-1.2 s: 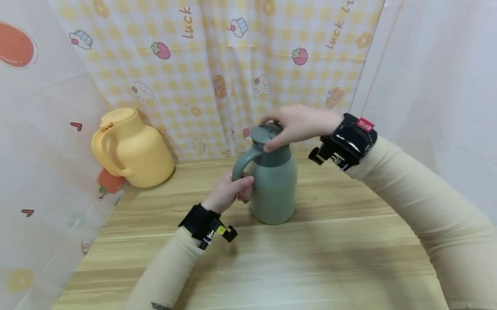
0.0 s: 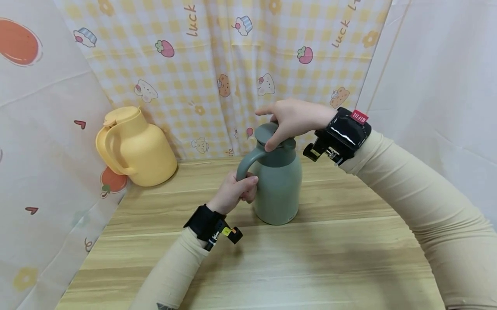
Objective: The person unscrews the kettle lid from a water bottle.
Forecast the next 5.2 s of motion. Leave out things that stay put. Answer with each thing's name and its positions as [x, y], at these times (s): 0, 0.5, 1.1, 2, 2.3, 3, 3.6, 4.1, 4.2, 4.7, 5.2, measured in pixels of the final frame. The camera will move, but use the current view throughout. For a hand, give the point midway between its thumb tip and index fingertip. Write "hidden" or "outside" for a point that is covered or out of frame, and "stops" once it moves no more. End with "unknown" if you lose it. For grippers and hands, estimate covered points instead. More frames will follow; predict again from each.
green thermos jug: [276, 183] [277, 183] [276, 183] [275, 181] [273, 182] [263, 178] [252, 181] [245, 180] stops
green and white screw lid: [269, 133] [269, 133] [271, 130] [330, 129] [327, 167] [306, 189] [299, 194] stops
left hand: [248, 186] [248, 186] [247, 187] [250, 187] [250, 188] [252, 191] [241, 193] [242, 194] [243, 194] [226, 174] [229, 179]
right hand: [257, 129] [257, 131] [258, 127] [333, 118] [327, 159] [314, 181] [302, 193] stops

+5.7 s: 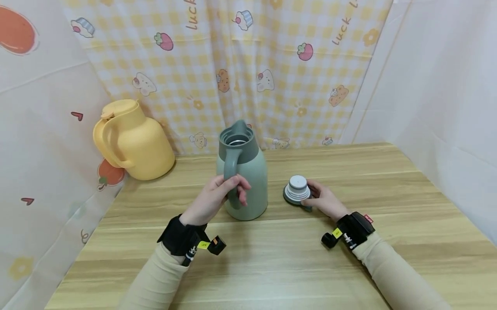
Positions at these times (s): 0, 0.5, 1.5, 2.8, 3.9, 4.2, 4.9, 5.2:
green thermos jug: [242, 175] [243, 175] [243, 176] [240, 175] [246, 151] [246, 147] [246, 140] [246, 140]
left hand: [240, 184] [241, 184] [216, 176] [236, 187] [245, 156] [246, 150] [245, 141] [248, 151]

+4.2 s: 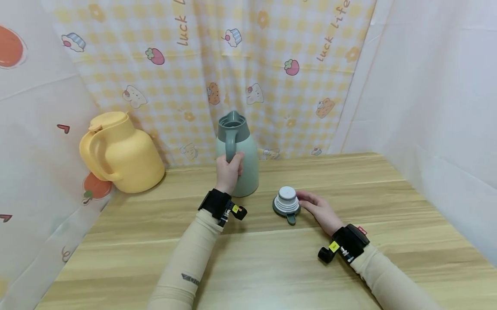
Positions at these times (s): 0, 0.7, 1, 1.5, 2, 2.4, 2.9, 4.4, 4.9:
green and white screw lid: [287, 202] [287, 202] [287, 202] [287, 202] [287, 202] [287, 201] [287, 200] [285, 169] [285, 166]
left hand: [236, 160] [236, 151] [238, 161] [235, 184] [213, 202] [210, 201] stops
right hand: [295, 198] [297, 198] [296, 198] [298, 197] [290, 220] [281, 236] [283, 236] [277, 199] [279, 197]

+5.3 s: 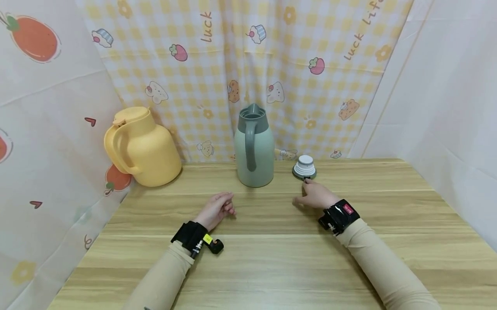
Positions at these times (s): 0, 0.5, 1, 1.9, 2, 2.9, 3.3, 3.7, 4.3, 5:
yellow thermos jug: [146, 150] [146, 150] [146, 150] [150, 150] [150, 150] [151, 152] [155, 159] [162, 165] [174, 177] [201, 190]
yellow screw lid: [130, 115] [130, 115] [130, 115] [130, 115] [130, 115] [131, 117] [134, 122] [141, 129] [155, 138] [187, 150]
left hand: [226, 199] [228, 201] [208, 181] [113, 138] [113, 141] [122, 145] [128, 150] [133, 161] [146, 174] [170, 192]
right hand: [297, 199] [310, 199] [320, 210] [321, 207] stops

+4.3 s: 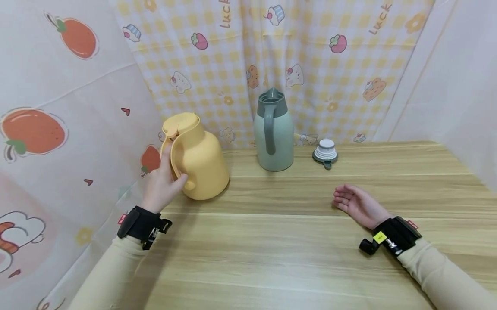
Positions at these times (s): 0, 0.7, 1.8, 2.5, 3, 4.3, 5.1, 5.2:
yellow thermos jug: [198, 161] [223, 172] [299, 196] stops
yellow screw lid: [180, 124] [209, 133] [299, 148] [298, 149] stops
left hand: [173, 157] [195, 174] [270, 198] [272, 197] [270, 197] [264, 197] stops
right hand: [342, 188] [341, 189] [345, 178] [282, 160] [278, 160] [299, 155] [284, 153] [285, 152]

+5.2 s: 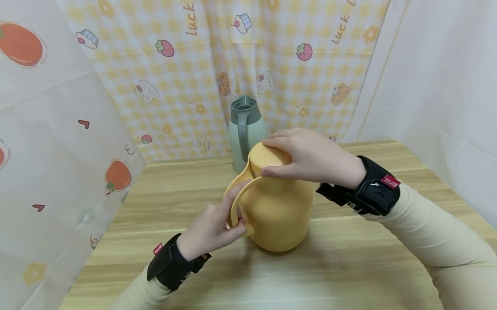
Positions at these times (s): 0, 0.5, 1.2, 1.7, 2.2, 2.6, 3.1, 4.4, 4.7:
yellow thermos jug: [275, 206] [275, 206] [277, 200] [278, 192] [279, 188] [283, 189] [294, 186] [276, 187] [276, 187]
yellow screw lid: [269, 158] [273, 159] [276, 153] [278, 145] [279, 143] [283, 141] [294, 139] [273, 140] [275, 140]
left hand: [242, 205] [242, 206] [250, 204] [289, 209] [301, 232] [278, 156] [292, 140] [273, 141] [277, 141]
right hand: [259, 160] [267, 161] [287, 209] [289, 190] [280, 188] [299, 183] [331, 162] [298, 176] [298, 176]

